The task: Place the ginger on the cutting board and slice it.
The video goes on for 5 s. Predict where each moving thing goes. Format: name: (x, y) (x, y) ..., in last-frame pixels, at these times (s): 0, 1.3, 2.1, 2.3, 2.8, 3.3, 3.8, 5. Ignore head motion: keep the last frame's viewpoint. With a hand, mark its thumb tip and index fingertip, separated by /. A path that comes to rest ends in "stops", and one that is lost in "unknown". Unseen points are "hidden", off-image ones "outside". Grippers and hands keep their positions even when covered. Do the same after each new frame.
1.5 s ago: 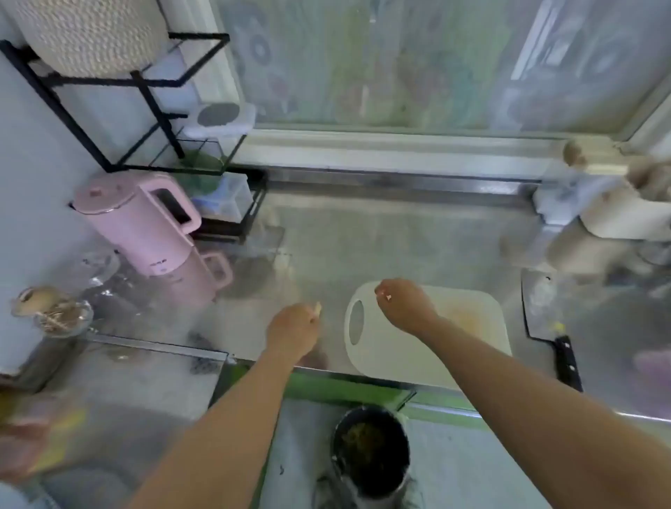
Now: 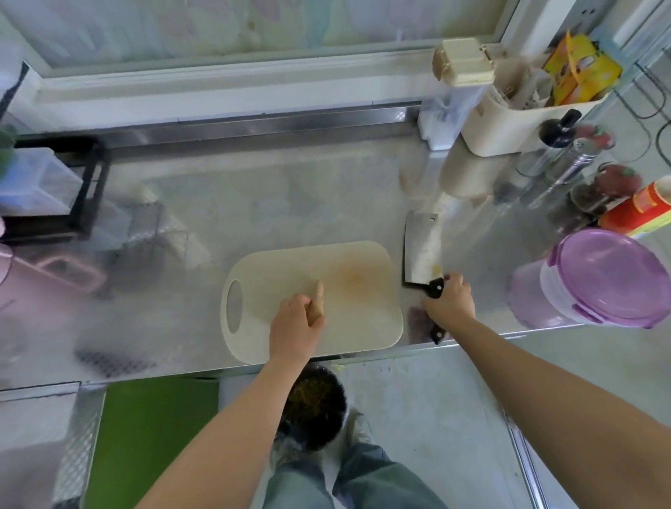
piece of ginger root: (317, 301) (292, 316) (311, 310) (294, 310) (298, 306) (299, 306) (300, 305) (291, 292)
cleaver with black handle: (426, 262) (294, 287) (303, 273) (308, 273) (299, 272) (294, 274) (290, 271) (287, 260)
left hand: (321, 313)/(312, 308) (282, 313)/(268, 298) (306, 295)/(298, 306) (290, 288)/(283, 299) (308, 301)/(291, 300) (306, 297)/(294, 297) (307, 299)/(296, 298) (289, 295)/(288, 285)
right hand: (429, 302)/(443, 284) (327, 311)/(330, 314) (327, 297)/(331, 303) (332, 298)/(339, 303) (327, 297)/(331, 302) (324, 297)/(332, 303) (320, 297)/(323, 300) (324, 286)/(331, 290)

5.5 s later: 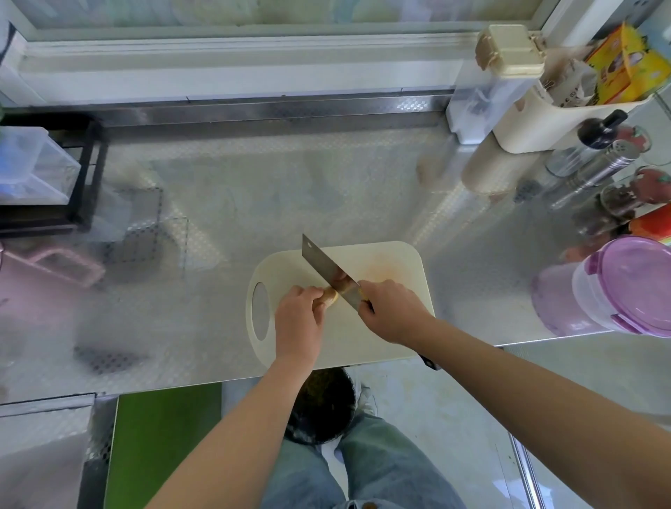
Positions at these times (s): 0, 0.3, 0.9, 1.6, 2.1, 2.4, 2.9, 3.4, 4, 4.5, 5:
piece of ginger root: (326, 299) (326, 299) (326, 300) (325, 303) (328, 306) (326, 314) (319, 308) stops
cleaver with black handle: (341, 280) (337, 279) (331, 267) (343, 282) (338, 281) (351, 267) (345, 299) (343, 295) (343, 298) (331, 291) (337, 285)
left hand: (320, 302)/(322, 292) (318, 301)/(322, 293) (318, 307)/(325, 294) (319, 312)/(320, 302) (321, 314)/(318, 305) (323, 322)/(326, 306) (320, 312)/(304, 309) (333, 306)/(316, 308) stops
right hand: (366, 298)/(368, 300) (362, 296)/(360, 298) (345, 288)/(351, 291) (355, 305)/(360, 311) (354, 307)/(356, 303) (363, 292)/(366, 291) (363, 319)/(371, 324) (359, 312)/(367, 319) (356, 310)/(371, 321) (349, 313)/(355, 313) (354, 303)/(364, 311)

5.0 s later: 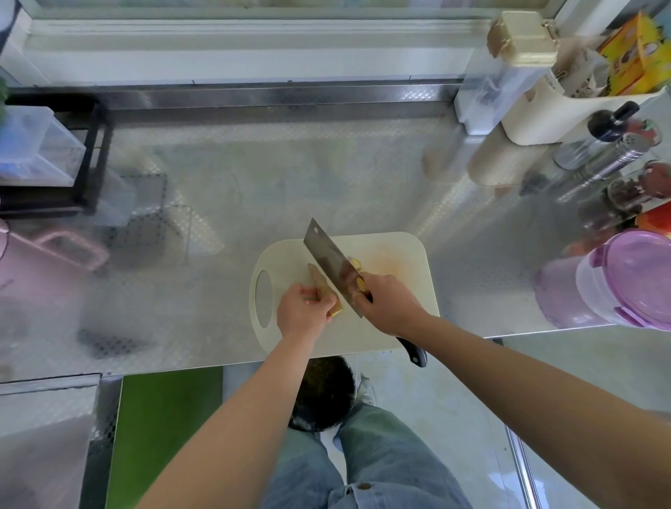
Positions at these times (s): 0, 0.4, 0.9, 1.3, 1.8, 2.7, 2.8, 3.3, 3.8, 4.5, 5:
cleaver with black handle: (342, 272) (339, 275) (337, 274) (331, 269) (352, 259) (367, 272) (364, 282) (356, 285) (344, 282) (341, 278) (333, 274)
left hand: (334, 295)/(321, 295) (333, 295)/(321, 294) (335, 292)/(323, 290) (336, 295)/(322, 290) (331, 289)/(323, 290) (319, 296)/(331, 281) (314, 293)/(316, 272) (335, 289)/(318, 296) stops
right hand: (358, 291)/(368, 298) (358, 293)/(367, 299) (357, 291)/(367, 297) (347, 293)/(354, 295) (366, 279)/(371, 284) (382, 294)/(392, 301) (381, 302)/(393, 311) (372, 306)/(382, 315) (361, 298)/(369, 305) (358, 297)/(372, 305) (350, 295)/(360, 300)

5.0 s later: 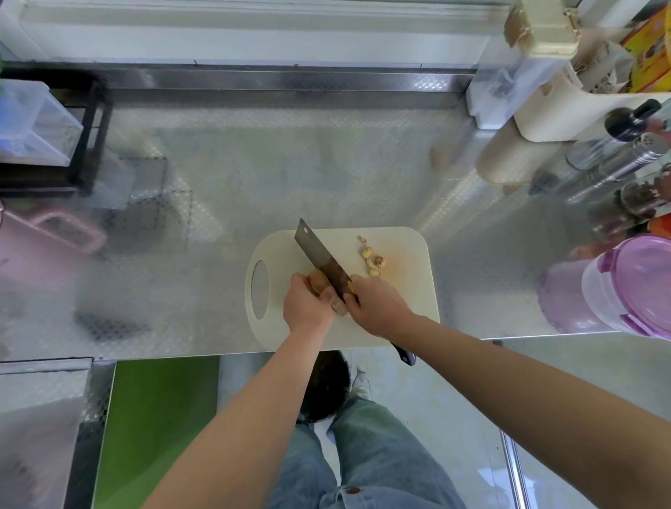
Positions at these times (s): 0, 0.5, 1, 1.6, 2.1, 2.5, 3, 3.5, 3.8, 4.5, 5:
piece of ginger root: (325, 291) (326, 292) (325, 292) (324, 287) (322, 293) (310, 291) (327, 300) (331, 299) (332, 300) (329, 299) (315, 296)
cleaver with black handle: (331, 268) (349, 252) (352, 256) (346, 271) (352, 271) (349, 276) (348, 277) (335, 274) (334, 272) (343, 256) (352, 270)
left hand: (330, 288)/(319, 286) (326, 287)/(312, 285) (326, 289)/(313, 284) (332, 286)/(313, 279) (322, 282)/(309, 275) (305, 285)/(289, 292) (328, 304)/(321, 296) (326, 306)/(326, 307) (328, 308)/(325, 309) (324, 303)/(319, 299) (316, 296)/(307, 296)
right hand: (348, 289)/(358, 295) (365, 272)/(376, 281) (365, 277)/(374, 285) (370, 289)/(377, 294) (371, 291)/(381, 299) (369, 295)/(380, 307) (367, 297)/(375, 305) (360, 296)/(361, 299) (356, 298)/(357, 298) (357, 280)/(362, 278) (364, 289)/(374, 301)

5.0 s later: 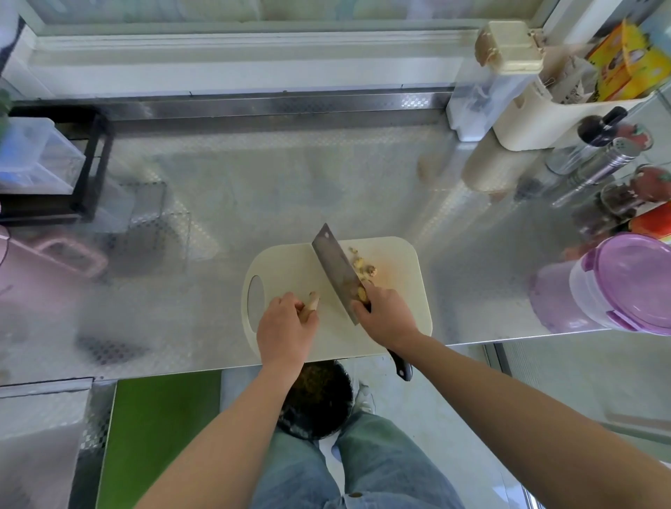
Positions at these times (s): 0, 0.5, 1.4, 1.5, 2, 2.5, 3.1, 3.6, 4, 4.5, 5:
piece of ginger root: (309, 306) (328, 295) (349, 294) (349, 294) (356, 297) (347, 298) (365, 298) (362, 307) (353, 303) (349, 298) (350, 297)
cleaver with black handle: (344, 280) (356, 282) (430, 271) (422, 270) (394, 270) (372, 275) (380, 277) (381, 284) (370, 281) (369, 269) (365, 280)
small ginger trimmings: (364, 267) (381, 268) (410, 264) (412, 264) (427, 262) stops
left hand: (310, 307)/(301, 307) (334, 291)/(323, 298) (345, 302)/(341, 293) (345, 303)/(341, 293) (350, 301)/(349, 286) (341, 310)/(341, 295) (337, 320)/(355, 289) (354, 320)/(350, 301) (353, 319)/(343, 304) (348, 303)/(342, 298) (349, 301)/(342, 297)
right hand: (356, 298)/(366, 308) (368, 301)/(376, 314) (437, 292)/(438, 296) (430, 292)/(430, 298) (407, 292)/(413, 304) (388, 298)/(398, 310) (395, 296)/(404, 310) (396, 303)/(408, 317) (386, 301)/(395, 313) (385, 291)/(396, 303) (386, 298)/(396, 311)

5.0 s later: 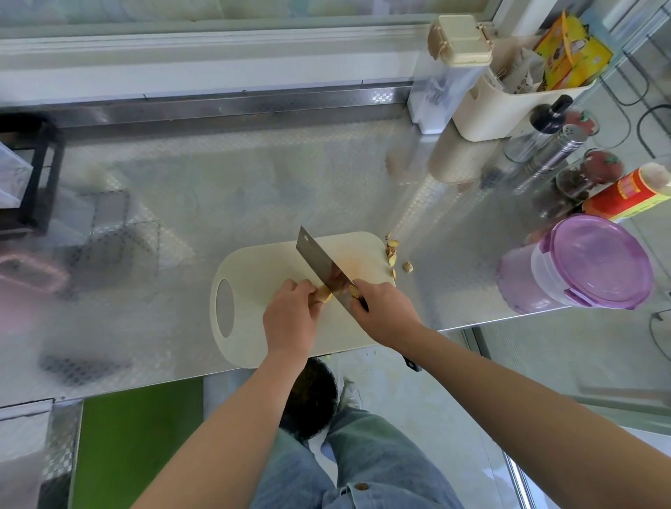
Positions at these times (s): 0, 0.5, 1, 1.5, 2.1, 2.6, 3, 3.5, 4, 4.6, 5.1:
cleaver with black handle: (331, 276) (331, 278) (326, 277) (317, 267) (319, 273) (317, 270) (318, 281) (332, 259) (328, 279) (332, 283) (318, 270)
right hand: (353, 292)/(364, 305) (352, 290)/(362, 301) (351, 294)/(353, 298) (339, 287)/(344, 292) (342, 294)/(344, 297) (338, 293)/(342, 294) (346, 303)/(344, 297) (349, 277)/(356, 281) (352, 292)/(346, 278) (353, 297)/(350, 287) (337, 287)/(337, 276)

